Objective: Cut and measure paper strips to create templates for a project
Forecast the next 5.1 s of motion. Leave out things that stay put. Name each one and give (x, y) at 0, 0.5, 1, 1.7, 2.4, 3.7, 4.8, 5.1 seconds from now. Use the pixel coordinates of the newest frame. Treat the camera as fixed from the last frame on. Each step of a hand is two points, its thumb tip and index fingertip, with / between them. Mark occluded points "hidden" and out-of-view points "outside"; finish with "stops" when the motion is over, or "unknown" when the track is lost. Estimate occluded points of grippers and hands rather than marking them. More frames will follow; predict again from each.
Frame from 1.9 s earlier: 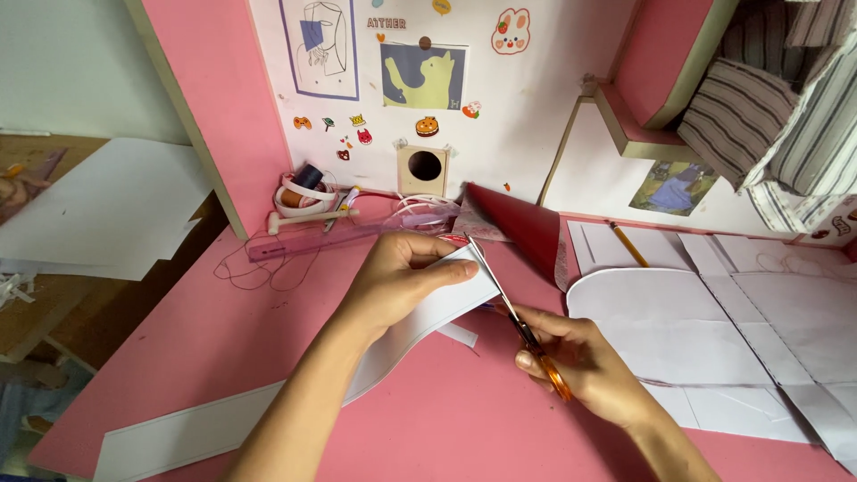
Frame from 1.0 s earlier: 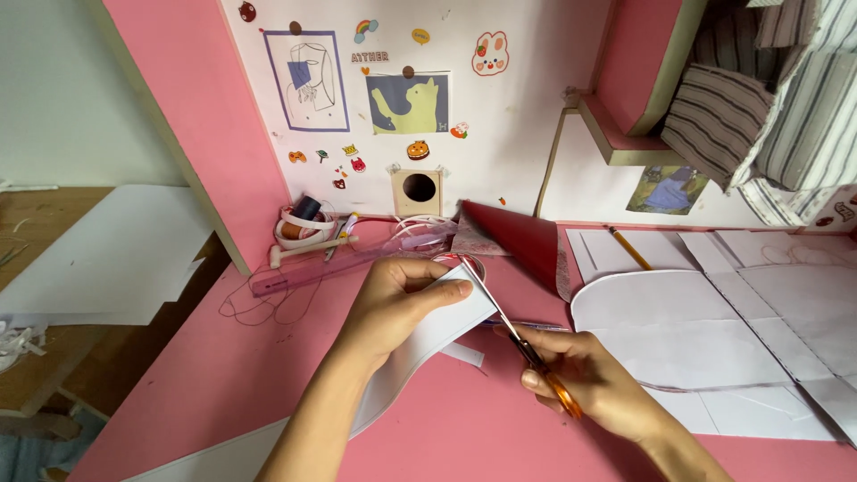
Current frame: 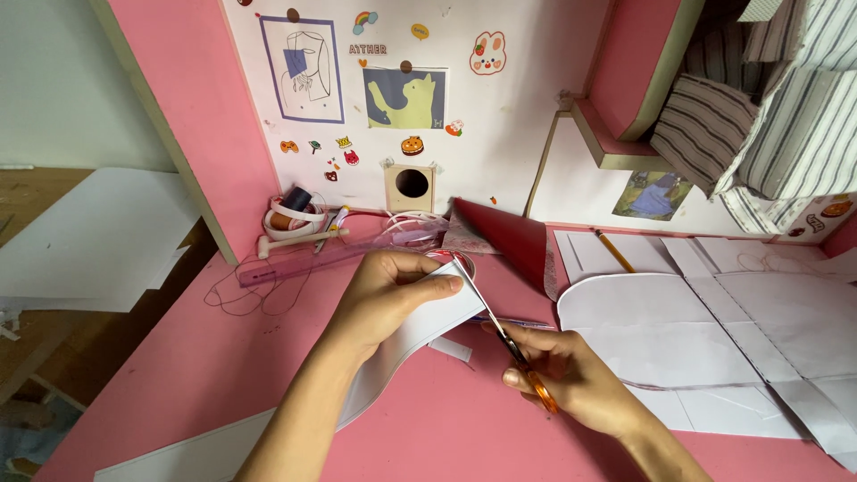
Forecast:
orange-handled scissors: (512, 345) (508, 343) (509, 343) (554, 298) (619, 268) (602, 294) (493, 373) (313, 253)
long white paper strip: (362, 391) (355, 388) (351, 378) (460, 368) (524, 333) (587, 342) outside outside
left hand: (460, 282)/(459, 290) (460, 282)/(457, 291) (459, 282)/(448, 295) (488, 300)/(471, 321) (448, 359)/(446, 348) (439, 289)/(473, 269) (471, 349)/(491, 348) (299, 275)/(305, 264)
right hand: (502, 376)/(481, 321) (506, 375)/(482, 319) (503, 375)/(478, 320) (533, 328)/(528, 279) (612, 299)/(611, 267) (566, 311)/(577, 298) (606, 452)/(609, 412) (607, 428)/(619, 386)

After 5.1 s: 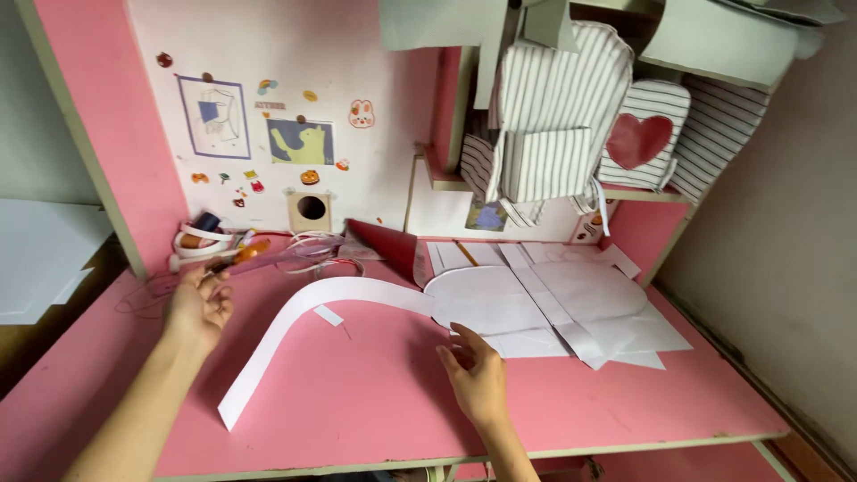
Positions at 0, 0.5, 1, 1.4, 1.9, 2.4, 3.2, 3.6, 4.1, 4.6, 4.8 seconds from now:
orange-handled scissors: (225, 260) (279, 287) stops
long white paper strip: (303, 300) (303, 300) (303, 300) (332, 328) (359, 370) (379, 419) (376, 416) (390, 406) (391, 402) (398, 387) (388, 401)
small white paper scrap: (328, 315) (328, 315) (328, 315) (328, 315) (336, 335) (343, 357) hidden hidden (281, 267) stops
left hand: (212, 277)/(218, 268) (277, 295)/(280, 300) (302, 334)/(333, 323) (346, 308)/(304, 334) (372, 321)/(348, 331) (352, 367)/(357, 357) (329, 354)/(336, 359) (319, 224)/(311, 203) (275, 281)/(287, 276) (362, 407)/(362, 372) (342, 421)/(336, 378)
right hand: (442, 351)/(451, 326) (440, 351)/(443, 334) (422, 363)/(423, 346) (382, 385)/(375, 351) (416, 358)/(421, 313) (414, 386)/(398, 359) (411, 380)/(399, 360) (411, 380)/(402, 363) (411, 376)/(401, 361) (413, 369)/(410, 357) (413, 369)/(410, 353)

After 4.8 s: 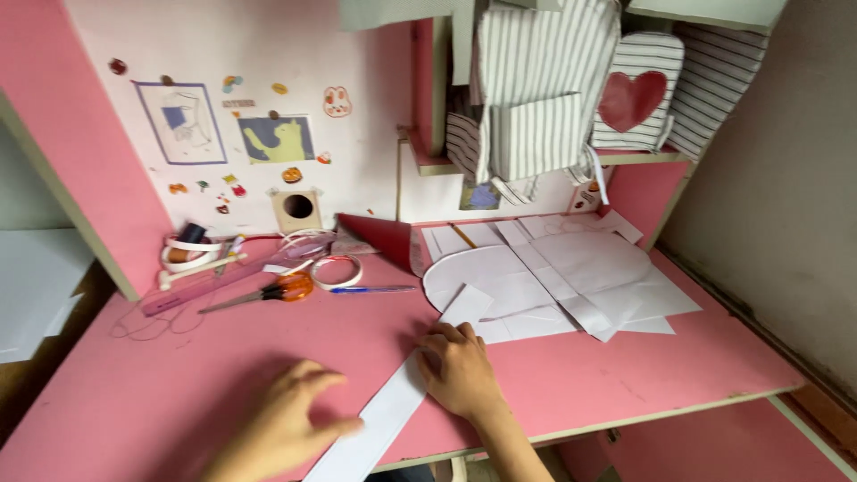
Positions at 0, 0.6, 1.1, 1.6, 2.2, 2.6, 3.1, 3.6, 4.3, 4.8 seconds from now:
long white paper strip: (398, 399) (359, 353) (331, 351) stops
needle with dark red thread: (150, 325) (150, 325) (174, 312) (107, 281) (240, 322) (394, 369) (173, 257) (431, 434) (418, 389) (392, 374)
left hand: (355, 419)/(344, 376) (275, 377)/(287, 352) (165, 312)/(166, 318) (90, 248)/(100, 256) (309, 219)/(313, 228) (312, 250)/(314, 269) (211, 254)/(200, 278) (324, 290)/(332, 298) (321, 299)/(315, 277) (353, 300)/(351, 296)
right hand: (421, 358)/(416, 342) (413, 366)/(412, 348) (414, 358)/(409, 344) (417, 354)/(412, 345) (375, 349)/(353, 316) (454, 392)/(438, 409) (607, 347)/(607, 305) (336, 370)/(334, 353) (352, 320)/(349, 310) (341, 286)/(338, 277)

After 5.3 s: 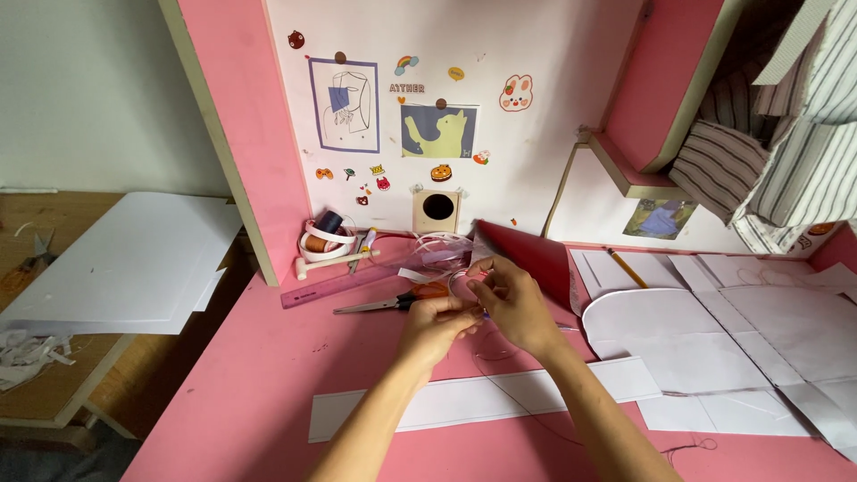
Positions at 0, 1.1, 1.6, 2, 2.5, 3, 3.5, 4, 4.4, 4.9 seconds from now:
orange-handled scissors: (402, 301) (427, 314) (484, 290) (472, 326) (449, 315) (448, 312) (448, 310) (449, 303) (474, 310) (470, 314)
needle with dark red thread: (516, 395) (460, 394) (463, 395) (459, 395) (448, 389) (449, 390) (447, 389) (445, 388) (452, 389) (452, 389)
left hand: (481, 314)/(482, 305) (430, 276)/(432, 274) (424, 275)/(425, 276) (433, 279)/(433, 278) (408, 271)/(407, 272) (404, 273)/(403, 273) (417, 277)/(415, 275) (412, 278)/(413, 277) (426, 275)/(424, 273) (433, 277)/(430, 274)
right hand: (472, 284)/(469, 273) (441, 328)/(440, 315) (487, 306)/(479, 297) (482, 348)/(465, 335) (463, 336)/(443, 320) (454, 327)/(439, 331) (452, 327)/(436, 320) (451, 310)/(439, 317) (480, 331)/(458, 320) (473, 334)/(455, 321)

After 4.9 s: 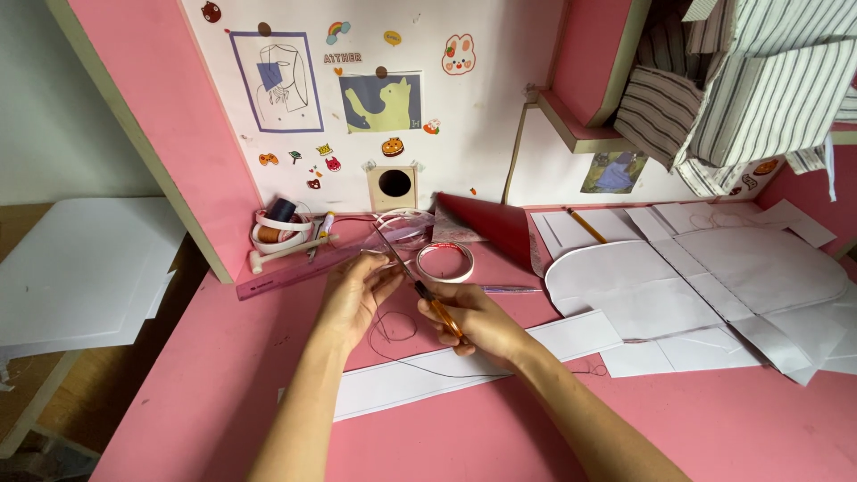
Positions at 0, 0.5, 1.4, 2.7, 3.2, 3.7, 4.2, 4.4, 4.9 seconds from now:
orange-handled scissors: (422, 291) (420, 295) (420, 298) (457, 273) (466, 280) stops
needle with dark red thread: (418, 367) (418, 368) (419, 366) (416, 368) (417, 367) (449, 378) (577, 389) (601, 394) (715, 476)
left hand: (387, 257)/(384, 255) (385, 258)/(382, 256) (384, 264)/(381, 265) (391, 252)/(397, 249) (378, 244)/(375, 248) (373, 254)/(374, 246) (507, 281)/(514, 279) (568, 267)/(566, 272) (735, 280)/(705, 312)
right hand: (432, 310)/(414, 300) (431, 314)/(409, 292) (420, 312)/(411, 299) (465, 308)/(463, 273) (397, 320)/(390, 310) (432, 303)/(439, 314) (565, 295)/(556, 287) (612, 299)/(608, 294) (825, 433)/(837, 417)

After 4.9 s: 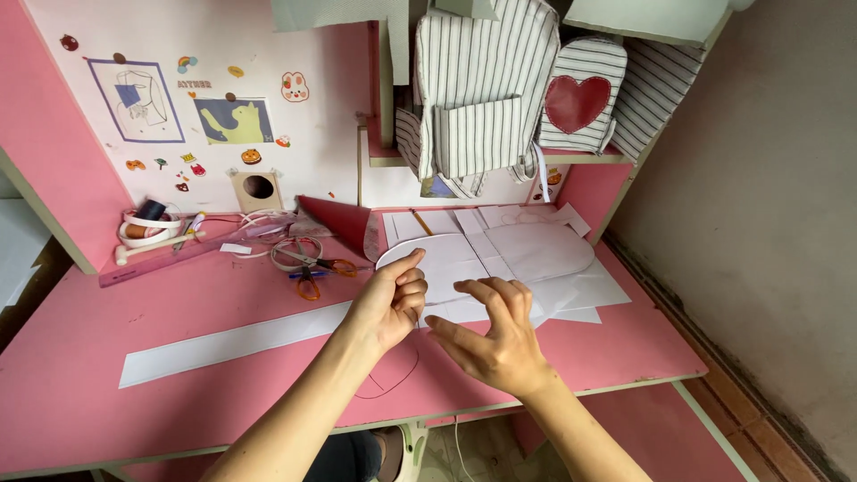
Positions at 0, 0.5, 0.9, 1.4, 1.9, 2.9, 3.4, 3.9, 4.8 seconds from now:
long white paper strip: (274, 333) (274, 333) (274, 333) (274, 333) (274, 333) (274, 333) (281, 337) (234, 294) (208, 282)
needle with dark red thread: (399, 368) (404, 384) (417, 382) (428, 367) (448, 385) (404, 372) (429, 385) (439, 390) (439, 383)
oval white paper template with cross strip: (490, 257) (490, 257) (490, 257) (490, 257) (490, 257) (490, 257) (490, 257) (490, 257) (489, 277)
left hand: (423, 250)/(403, 270) (432, 243)/(426, 249) (415, 249)/(405, 262) (417, 267)/(405, 275) (446, 296)/(450, 302) (507, 360)/(494, 384) (398, 321)/(384, 286) (345, 271)/(362, 264) (311, 289)/(298, 272)
right hand: (432, 329)/(434, 319) (422, 364)/(427, 297) (446, 327)/(448, 307) (445, 347)/(424, 342) (488, 321)/(486, 325) (524, 350)/(518, 348) (566, 320)/(559, 311) (566, 317)/(560, 320) (526, 301)/(522, 301)

